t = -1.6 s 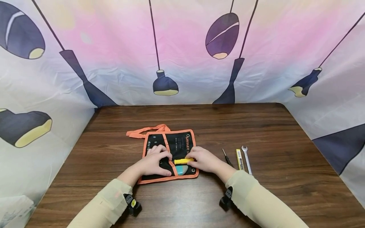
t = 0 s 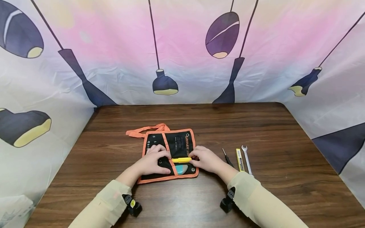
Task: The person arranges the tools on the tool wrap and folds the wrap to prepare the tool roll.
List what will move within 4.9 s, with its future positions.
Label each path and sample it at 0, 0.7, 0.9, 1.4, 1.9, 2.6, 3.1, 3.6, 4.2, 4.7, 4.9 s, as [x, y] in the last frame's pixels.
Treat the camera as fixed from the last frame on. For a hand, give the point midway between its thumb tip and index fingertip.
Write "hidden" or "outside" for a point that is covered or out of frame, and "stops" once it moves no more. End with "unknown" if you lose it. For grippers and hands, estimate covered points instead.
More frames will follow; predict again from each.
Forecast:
right hand: [185, 161] [178, 162] [178, 162] [174, 162] [172, 161] [172, 162] [175, 159] [186, 154] [199, 147] [220, 145] [227, 147]

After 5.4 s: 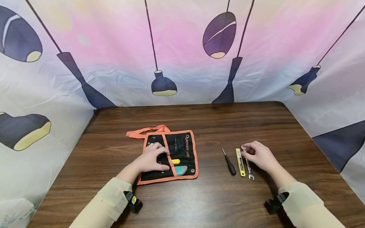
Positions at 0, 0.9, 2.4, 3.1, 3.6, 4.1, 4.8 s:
silver open-end wrench: [248, 164] [247, 162] [250, 158] [248, 157] [249, 158] [248, 156] [249, 155]
right hand: [239, 151] [244, 160] [250, 161] [251, 163] [252, 168] [254, 166] [254, 166]

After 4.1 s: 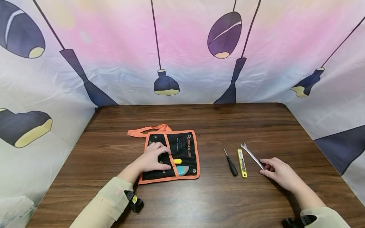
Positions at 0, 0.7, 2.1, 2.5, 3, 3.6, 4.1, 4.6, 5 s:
silver open-end wrench: [254, 158] [255, 157] [257, 153] [257, 151] [255, 148] [239, 147] [223, 148] [209, 149] [202, 151]
right hand: [256, 167] [256, 167] [260, 160] [260, 155] [258, 152] [242, 150] [226, 150] [212, 150] [205, 152]

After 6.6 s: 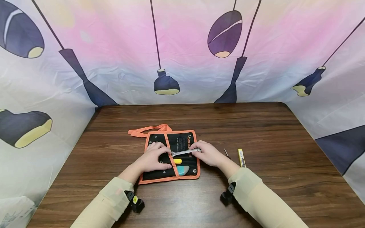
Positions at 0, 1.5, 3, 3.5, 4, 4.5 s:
silver open-end wrench: [186, 152] [183, 153] [185, 155] [181, 155] stops
right hand: [186, 152] [185, 152] [193, 156] [189, 156] stops

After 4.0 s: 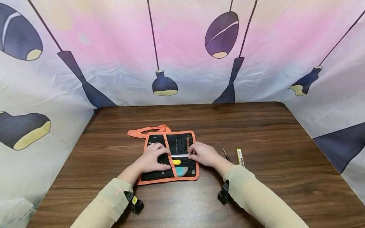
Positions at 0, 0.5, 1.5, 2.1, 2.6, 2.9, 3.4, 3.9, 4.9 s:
right hand: [184, 156] [186, 156] [181, 156] [176, 155] [173, 155] [173, 155] [173, 156] [180, 152] [210, 143]

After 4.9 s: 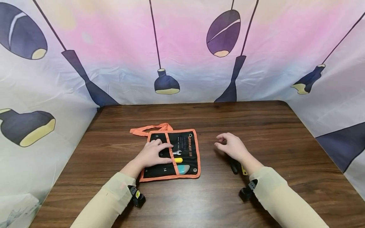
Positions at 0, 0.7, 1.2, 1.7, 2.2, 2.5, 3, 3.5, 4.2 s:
yellow blade case with label: [244, 170] [244, 170] [244, 170] [244, 170] [242, 160] [244, 160] [245, 158] [245, 156] [238, 148]
right hand: [211, 142] [227, 143] [234, 146] [239, 152] [241, 158] [243, 158] [244, 161] [246, 160] [238, 152]

